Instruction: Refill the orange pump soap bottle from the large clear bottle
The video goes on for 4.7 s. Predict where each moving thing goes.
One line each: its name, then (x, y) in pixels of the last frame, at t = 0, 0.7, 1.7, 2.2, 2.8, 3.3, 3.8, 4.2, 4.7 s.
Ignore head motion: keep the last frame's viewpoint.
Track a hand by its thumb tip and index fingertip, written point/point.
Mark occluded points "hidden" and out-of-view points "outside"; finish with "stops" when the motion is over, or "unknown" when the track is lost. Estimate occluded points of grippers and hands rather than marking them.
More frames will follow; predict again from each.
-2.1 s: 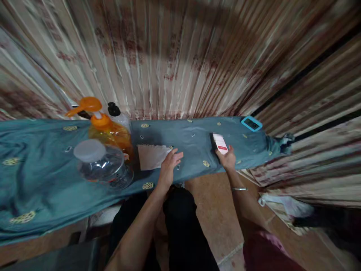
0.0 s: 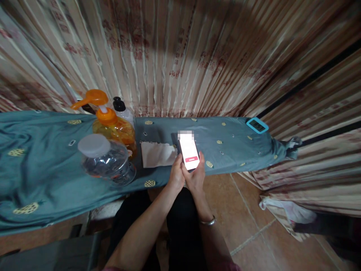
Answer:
smartphone: (189, 151) (188, 150) (229, 144) (238, 141) (238, 140) (241, 146) stops
large clear plastic bottle: (111, 162) (111, 162) (111, 162) (111, 162) (111, 162) (111, 162) (107, 158) (117, 156) (122, 155)
white bottle cap: (94, 145) (94, 145) (94, 145) (94, 145) (94, 145) (94, 145) (100, 140) (115, 140) (113, 144)
left hand: (182, 152)/(188, 152) (183, 153)/(185, 153) (184, 154)/(185, 152) (185, 155)/(186, 153) (183, 154)/(184, 152) (168, 183)/(165, 168) (132, 159)/(74, 148) (136, 159)/(99, 146) (140, 160)/(104, 146)
right hand: (183, 163)/(200, 152) (181, 164)/(200, 153) (225, 148)/(234, 145) (236, 148)/(242, 146) (233, 147)/(244, 142) (184, 149)/(187, 135) (161, 152)/(160, 140) (162, 154)/(160, 145) (97, 150)/(126, 136)

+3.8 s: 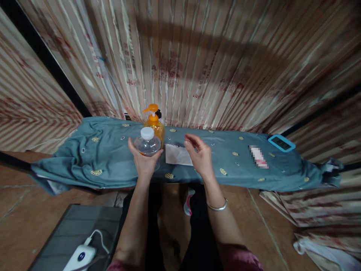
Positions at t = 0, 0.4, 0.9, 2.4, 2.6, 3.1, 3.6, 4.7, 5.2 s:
large clear plastic bottle: (148, 146) (154, 146) (157, 146) stops
white bottle cap: (147, 133) (155, 134) (157, 134) (155, 132) (154, 134) (155, 131) (205, 146) hidden (217, 157)
left hand: (162, 150)/(133, 136) (165, 150)/(146, 137) (168, 151)/(148, 138) (168, 151)/(149, 137) (168, 151)/(149, 138) (168, 151)/(149, 137) (168, 151)/(148, 137) stops
right hand: (184, 143)/(184, 136) (184, 146)/(184, 141) (151, 134)/(164, 131) (151, 136)/(159, 130) (157, 140)/(151, 128) (160, 134)/(153, 128) (205, 138)/(204, 141) (203, 145)/(208, 139) (148, 122)/(153, 116)

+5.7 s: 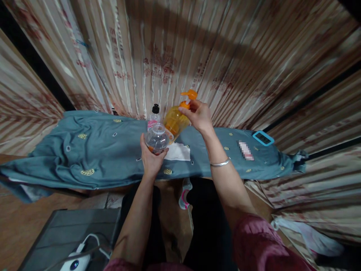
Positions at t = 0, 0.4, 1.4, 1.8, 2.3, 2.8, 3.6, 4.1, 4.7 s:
orange soap bottle: (173, 130) (194, 137) (189, 138) (190, 139) stops
orange pump head with tube: (182, 112) (209, 117) (200, 121) (202, 123) (203, 123) (203, 123) (204, 123) (204, 123) (216, 119)
left hand: (167, 149)/(143, 132) (169, 152)/(136, 132) (193, 150)/(183, 137) stops

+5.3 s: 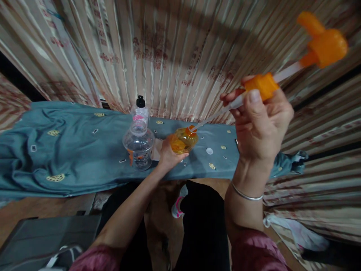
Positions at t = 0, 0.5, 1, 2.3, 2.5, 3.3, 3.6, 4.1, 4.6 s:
orange pump head with tube: (271, 81) (294, 88) (338, 85) (228, 156) (213, 150) (205, 147) (201, 149) (201, 148) (203, 151)
right hand: (244, 94)/(247, 84) (269, 96)/(270, 86) (306, 95)/(297, 84) (223, 161)/(227, 160) (211, 154)/(216, 153) (204, 152)/(209, 151) (199, 154)/(205, 152) (201, 153)/(204, 150) (173, 159)/(180, 141)

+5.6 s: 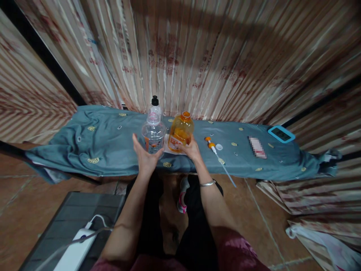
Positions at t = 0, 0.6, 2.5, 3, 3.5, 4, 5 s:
large clear plastic bottle: (153, 135) (153, 136) (205, 150) (202, 151) (204, 151) (205, 152) (209, 158)
left hand: (164, 148)/(135, 133) (165, 148)/(149, 138) unknown
right hand: (176, 142)/(183, 133) (180, 164)/(185, 155) (217, 161)/(203, 159) (215, 162)/(204, 160) (217, 162)/(209, 161) (219, 163)/(210, 164) (224, 186)/(218, 173)

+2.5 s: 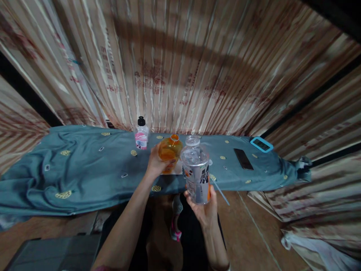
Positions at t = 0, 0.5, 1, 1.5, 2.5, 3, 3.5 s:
large clear plastic bottle: (196, 172) (194, 173) (196, 174) (197, 175) (202, 180) stops
right hand: (210, 184)/(196, 181) (208, 185)/(197, 182) (210, 186)/(202, 183) (212, 188)/(203, 186) (220, 213)/(212, 197) (218, 216)/(210, 198) (220, 216)/(211, 199)

